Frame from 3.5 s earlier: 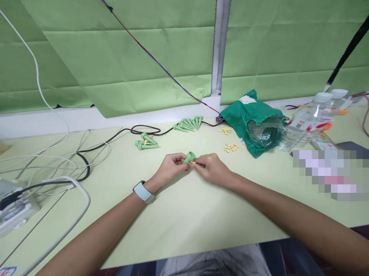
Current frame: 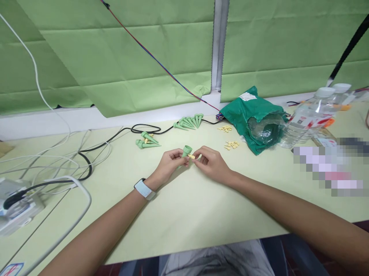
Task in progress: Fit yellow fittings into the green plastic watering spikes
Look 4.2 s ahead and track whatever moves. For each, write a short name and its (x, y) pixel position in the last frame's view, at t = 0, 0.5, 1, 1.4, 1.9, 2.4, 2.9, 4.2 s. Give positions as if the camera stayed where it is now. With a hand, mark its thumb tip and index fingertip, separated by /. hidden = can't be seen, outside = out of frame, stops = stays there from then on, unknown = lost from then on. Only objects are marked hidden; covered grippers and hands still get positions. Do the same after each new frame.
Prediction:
small yellow pin: (195, 158) (194, 159) (197, 157) (208, 147) hidden hidden hidden hidden
right hand: (195, 160)/(194, 160) (195, 157)/(194, 163) (195, 160)/(196, 159) (208, 147)/(208, 148) (225, 142)/(224, 144) (198, 153)/(197, 154) (193, 155)/(195, 158) (195, 154)/(198, 156)

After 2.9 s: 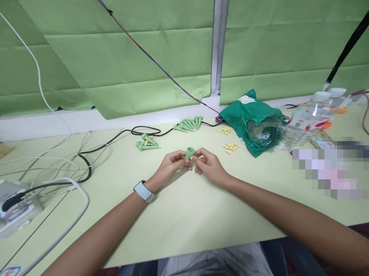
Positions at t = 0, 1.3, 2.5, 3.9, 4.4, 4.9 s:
green plastic watering spike: (189, 155) (191, 158) (190, 158) (185, 152) (180, 141) (196, 123)
yellow valve fitting: (193, 158) (196, 160) (196, 158) (204, 143) hidden hidden
left hand: (191, 161)/(192, 160) (193, 163)/(195, 161) (193, 162)/(195, 159) (188, 157)/(187, 155) (181, 153)/(179, 145) (178, 154)/(174, 147)
right hand: (193, 158)/(194, 160) (194, 157)/(198, 158) (196, 154)/(200, 156) (203, 142)/(202, 143) (186, 147)/(185, 147) (194, 127)/(194, 127)

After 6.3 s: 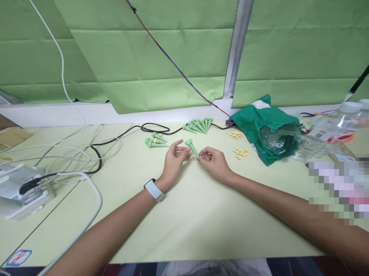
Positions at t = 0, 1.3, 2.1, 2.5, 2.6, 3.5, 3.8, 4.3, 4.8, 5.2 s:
green plastic watering spike: (193, 148) (199, 173) stops
left hand: (190, 148)/(186, 143) (202, 169)/(205, 165) (203, 167)/(204, 164) (203, 168)/(205, 164) (203, 167)/(204, 164) (203, 166)/(205, 163) stops
right hand: (198, 159)/(199, 158) (203, 172)/(204, 177) (203, 167)/(203, 174) (204, 170)/(204, 174) (205, 171)/(204, 174) (204, 167)/(203, 172) (204, 166)/(205, 171) (206, 165)/(206, 172) (206, 165)/(205, 170) (204, 168)/(204, 169)

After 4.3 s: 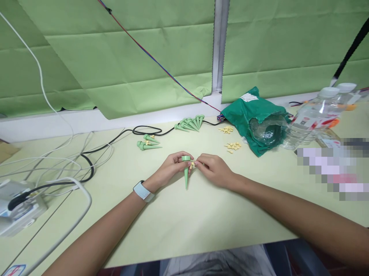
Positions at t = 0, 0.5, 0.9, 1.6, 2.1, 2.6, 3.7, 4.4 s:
small yellow pin: (193, 163) (193, 163) (195, 163) (195, 163) (195, 163) (195, 163) (239, 143) (235, 142)
right hand: (197, 163)/(198, 170) (197, 163)/(197, 168) (196, 166)/(196, 167) (196, 166)/(195, 165) (195, 166)/(194, 165) (196, 167)/(195, 165) (241, 143)/(240, 143) (237, 143)/(234, 142)

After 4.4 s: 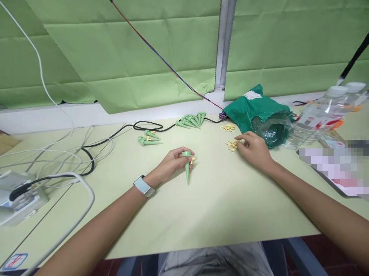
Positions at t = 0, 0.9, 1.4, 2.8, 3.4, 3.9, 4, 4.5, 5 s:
green plastic watering spike: (187, 166) (203, 170) (203, 167) (204, 169) (192, 160) (190, 160) (191, 160) (186, 152) (199, 118)
yellow valve fitting: (192, 160) (210, 164) (210, 162) (212, 163) (226, 138) (225, 128) (224, 128) hidden hidden
left hand: (194, 158)/(195, 156) (206, 167)/(208, 154) (204, 165)/(206, 156) (205, 165)/(206, 158) (194, 155)/(193, 150) (194, 155)/(192, 152) (194, 155)/(192, 152) (187, 149)/(183, 144) (187, 153)/(188, 145)
right hand: (238, 141)/(235, 140) (208, 167)/(209, 172) (208, 165)/(208, 168) (213, 166)/(214, 171) (224, 140)/(225, 141) (227, 126)/(229, 131) (227, 125)/(229, 131) (190, 157)/(191, 156) (201, 121)/(200, 122)

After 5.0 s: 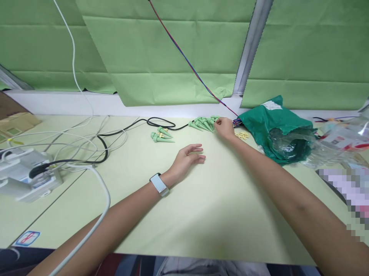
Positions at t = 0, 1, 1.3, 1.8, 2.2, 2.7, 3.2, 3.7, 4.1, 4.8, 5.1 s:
green plastic watering spike: (162, 140) (170, 140) (202, 145) (207, 149) (206, 159) (211, 157) stops
yellow valve fitting: hidden (171, 137) (203, 141) (207, 144) (211, 156) (213, 163) (214, 165) (214, 163) stops
left hand: (201, 155)/(203, 147) (189, 148)/(191, 147) (195, 149)/(193, 149) (205, 148)/(199, 148) (208, 154)/(208, 154) (214, 162)/(213, 160) (213, 165)/(212, 165) (215, 162)/(213, 163) stops
right hand: (216, 124)/(214, 125) (183, 147)/(184, 147) (213, 153)/(212, 153) (216, 163)/(215, 162) (218, 155)/(215, 160) (213, 163)/(212, 167) (215, 166)/(216, 172) (215, 163)/(214, 171) (215, 166)/(217, 167) (214, 164)/(216, 165) (215, 164)/(214, 165)

